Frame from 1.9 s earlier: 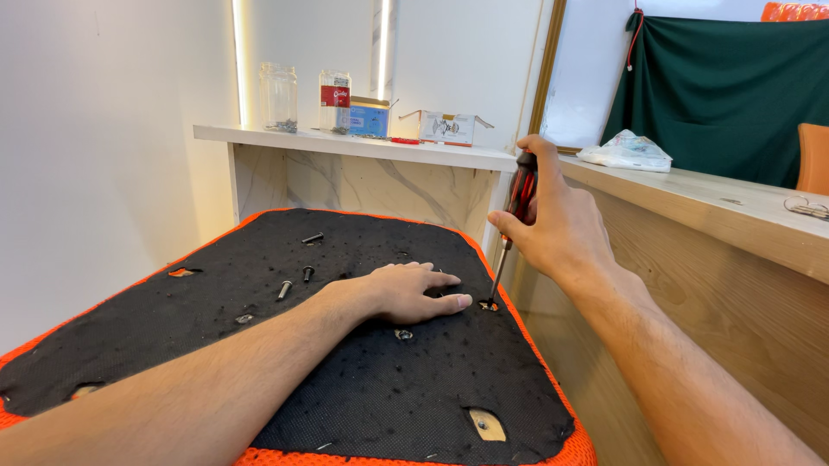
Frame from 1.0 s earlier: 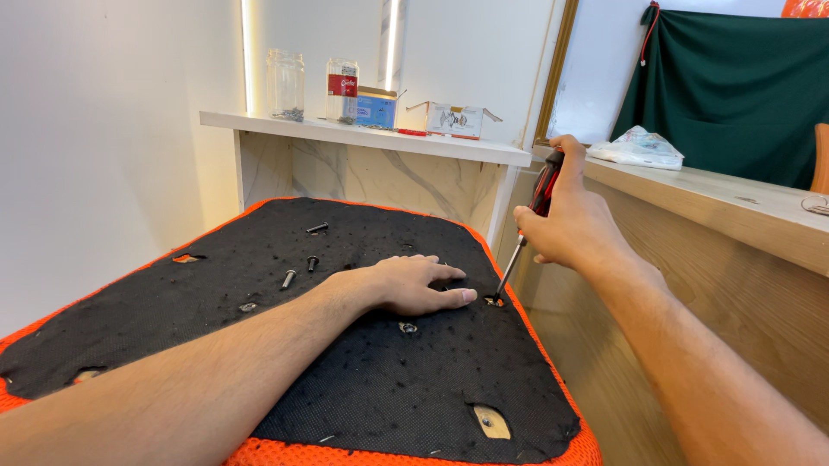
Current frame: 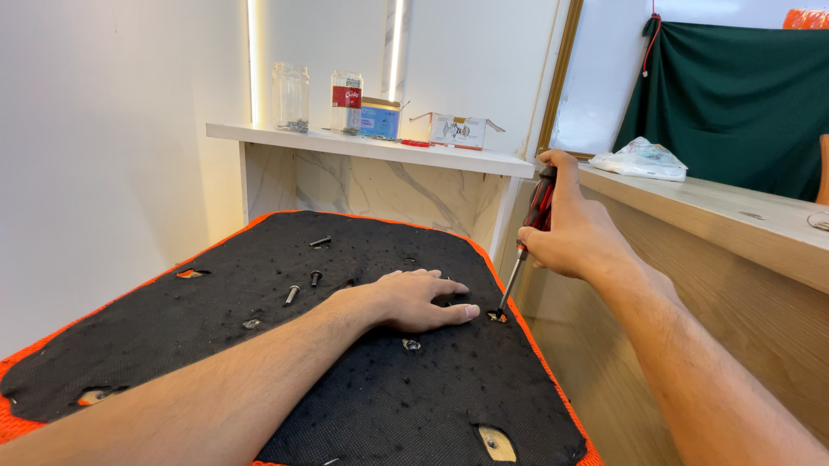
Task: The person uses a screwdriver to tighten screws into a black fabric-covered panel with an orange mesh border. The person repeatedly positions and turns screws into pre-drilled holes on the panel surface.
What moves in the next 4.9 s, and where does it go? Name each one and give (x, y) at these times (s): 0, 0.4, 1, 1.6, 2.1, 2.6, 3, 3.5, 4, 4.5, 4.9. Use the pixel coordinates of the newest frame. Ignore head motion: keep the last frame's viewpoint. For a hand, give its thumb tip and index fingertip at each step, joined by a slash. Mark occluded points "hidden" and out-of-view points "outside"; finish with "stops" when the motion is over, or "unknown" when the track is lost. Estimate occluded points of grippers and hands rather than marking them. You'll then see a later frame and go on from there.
red and black screwdriver: (532, 228) (528, 225) (536, 230) (522, 223) (522, 223) (536, 225) (585, 276) (642, 143) (510, 239) (565, 175) (514, 236)
small black screw: (500, 312) (499, 312) (499, 308) (497, 307) (495, 307) (493, 305) (499, 312) (517, 234) (536, 154) (659, 76) (542, 151)
left hand: (473, 313)/(462, 289) (473, 314)/(462, 289) (472, 312)/(461, 288) (470, 310)/(461, 286) (470, 311)/(461, 287) (493, 321)/(486, 304) (504, 335)/(490, 313) (498, 331)/(463, 278) (497, 343)/(444, 269) (496, 343)/(443, 276) (494, 342)/(451, 276)
right hand: (523, 235)/(550, 163) (520, 236)/(543, 161) (530, 222)/(563, 161) (516, 212)/(541, 154) (507, 218)/(543, 154) (523, 197)/(570, 158) (584, 262)/(611, 269) (630, 147)/(613, 145) (493, 261)/(498, 255) (517, 201)/(539, 194) (494, 247)/(512, 253)

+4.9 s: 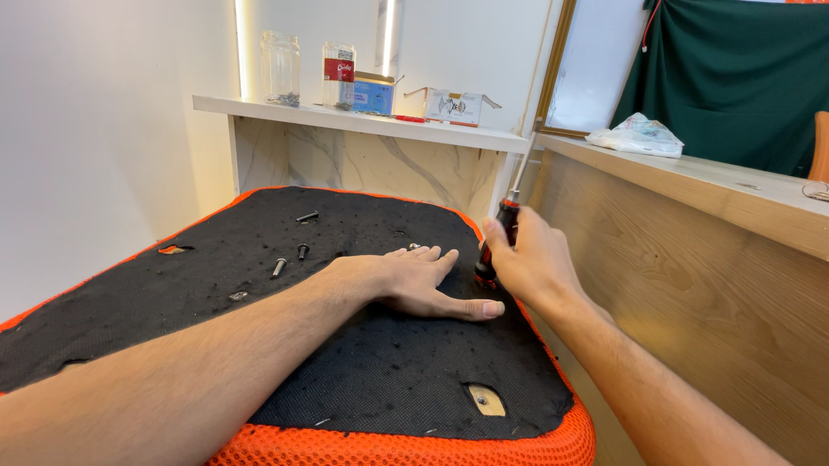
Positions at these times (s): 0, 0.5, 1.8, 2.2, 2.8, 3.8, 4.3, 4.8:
red and black screwdriver: (508, 212) (504, 217) (554, 121) (473, 223) (643, 71) (707, 49) (525, 222) (526, 221)
small black screw: (538, 124) (539, 137) hidden (465, 135) hidden hidden (553, 132) (560, 132)
left hand: (486, 316)/(444, 253) (488, 314)/(446, 243) (490, 309)/(455, 257) (484, 307)/(455, 260) (489, 305)/(441, 248) (489, 303)/(440, 252) (493, 304)/(488, 274) (488, 300)/(486, 290)
right hand: (488, 223)/(505, 229) (475, 233)/(496, 214) (522, 130)/(549, 129) (470, 252)/(482, 242) (612, 66)/(620, 68) (658, 54)/(674, 53) (509, 236)/(514, 241) (510, 236)/(507, 239)

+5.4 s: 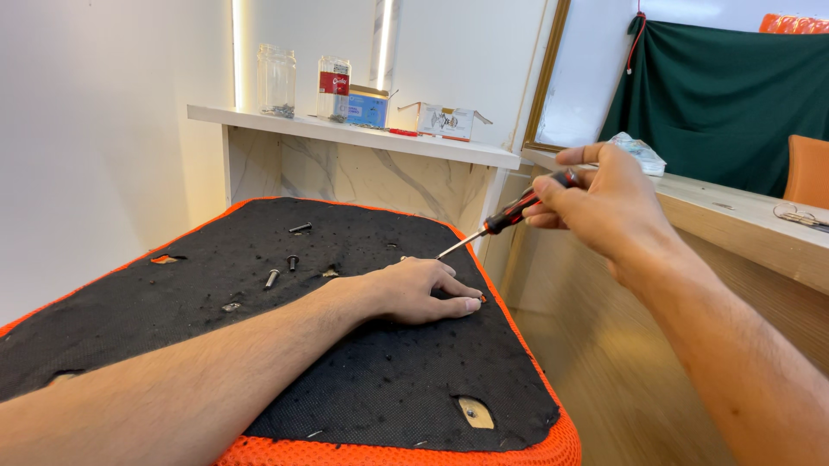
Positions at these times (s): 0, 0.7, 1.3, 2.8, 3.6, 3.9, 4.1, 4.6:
red and black screwdriver: (508, 216) (525, 220) (517, 211) (517, 216) (522, 217) (511, 209) stops
small black screw: (520, 222) (484, 303) hidden (479, 294) stops
right hand: (543, 183)/(565, 164) (520, 185)/(539, 166) (510, 189)/(536, 152) (511, 189)/(541, 161) (522, 197)/(551, 156) (502, 192)/(534, 142) (511, 195)/(538, 139) (507, 197)/(534, 138)

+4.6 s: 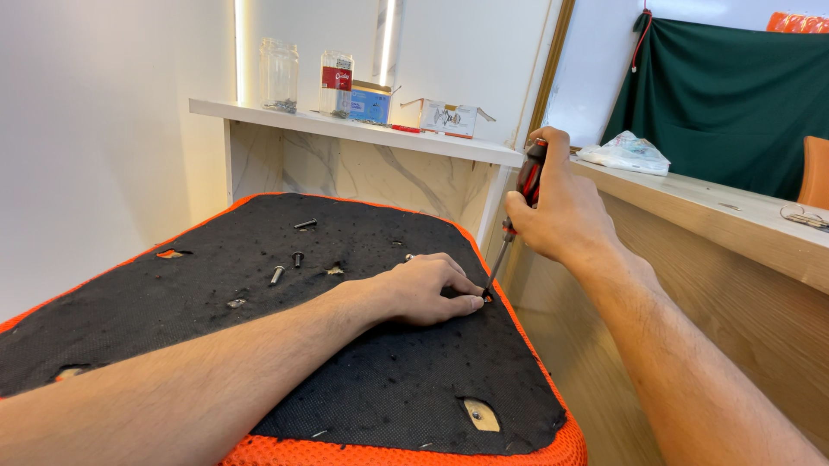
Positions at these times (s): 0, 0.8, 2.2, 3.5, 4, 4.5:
right hand: (511, 196)/(539, 136) (504, 205)/(546, 142) (513, 197)/(551, 141) (499, 202)/(526, 136) (510, 204)/(537, 129) (501, 221)/(535, 142)

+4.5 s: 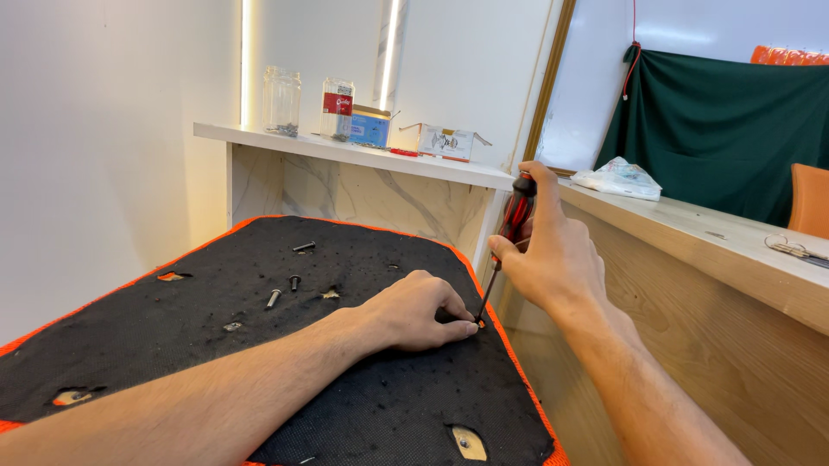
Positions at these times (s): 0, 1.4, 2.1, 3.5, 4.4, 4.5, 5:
red and black screwdriver: (509, 237) (502, 237) (503, 236) (514, 236) (492, 232) (494, 232) (477, 229)
left hand: (470, 330)/(467, 321) (471, 331)/(469, 322) (469, 331)/(467, 322) (473, 331)/(473, 316) (475, 331)/(474, 307) (474, 332)/(465, 291) (473, 329)/(451, 296)
right hand: (496, 245)/(529, 169) (492, 239)/(527, 164) (491, 234)/(521, 165) (501, 230)/(536, 165) (484, 234)/(497, 158) (482, 236)/(503, 163) (477, 243)/(478, 164)

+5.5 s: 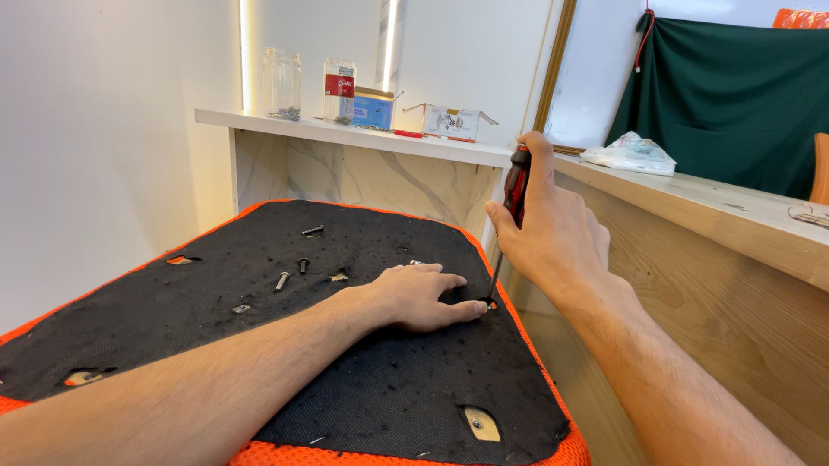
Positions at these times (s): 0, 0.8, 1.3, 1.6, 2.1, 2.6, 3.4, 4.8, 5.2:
red and black screwdriver: (510, 214) (468, 212) (500, 212) (506, 212) (505, 213) (502, 211) (486, 208) (521, 218) (520, 218)
right hand: (498, 213)/(531, 142) (460, 221)/(461, 147) (491, 209)/(501, 141) (499, 211)/(505, 136) (491, 210)/(506, 145) (490, 212)/(502, 140) (474, 206)/(487, 134) (559, 183)/(509, 189) (534, 214)/(502, 218)

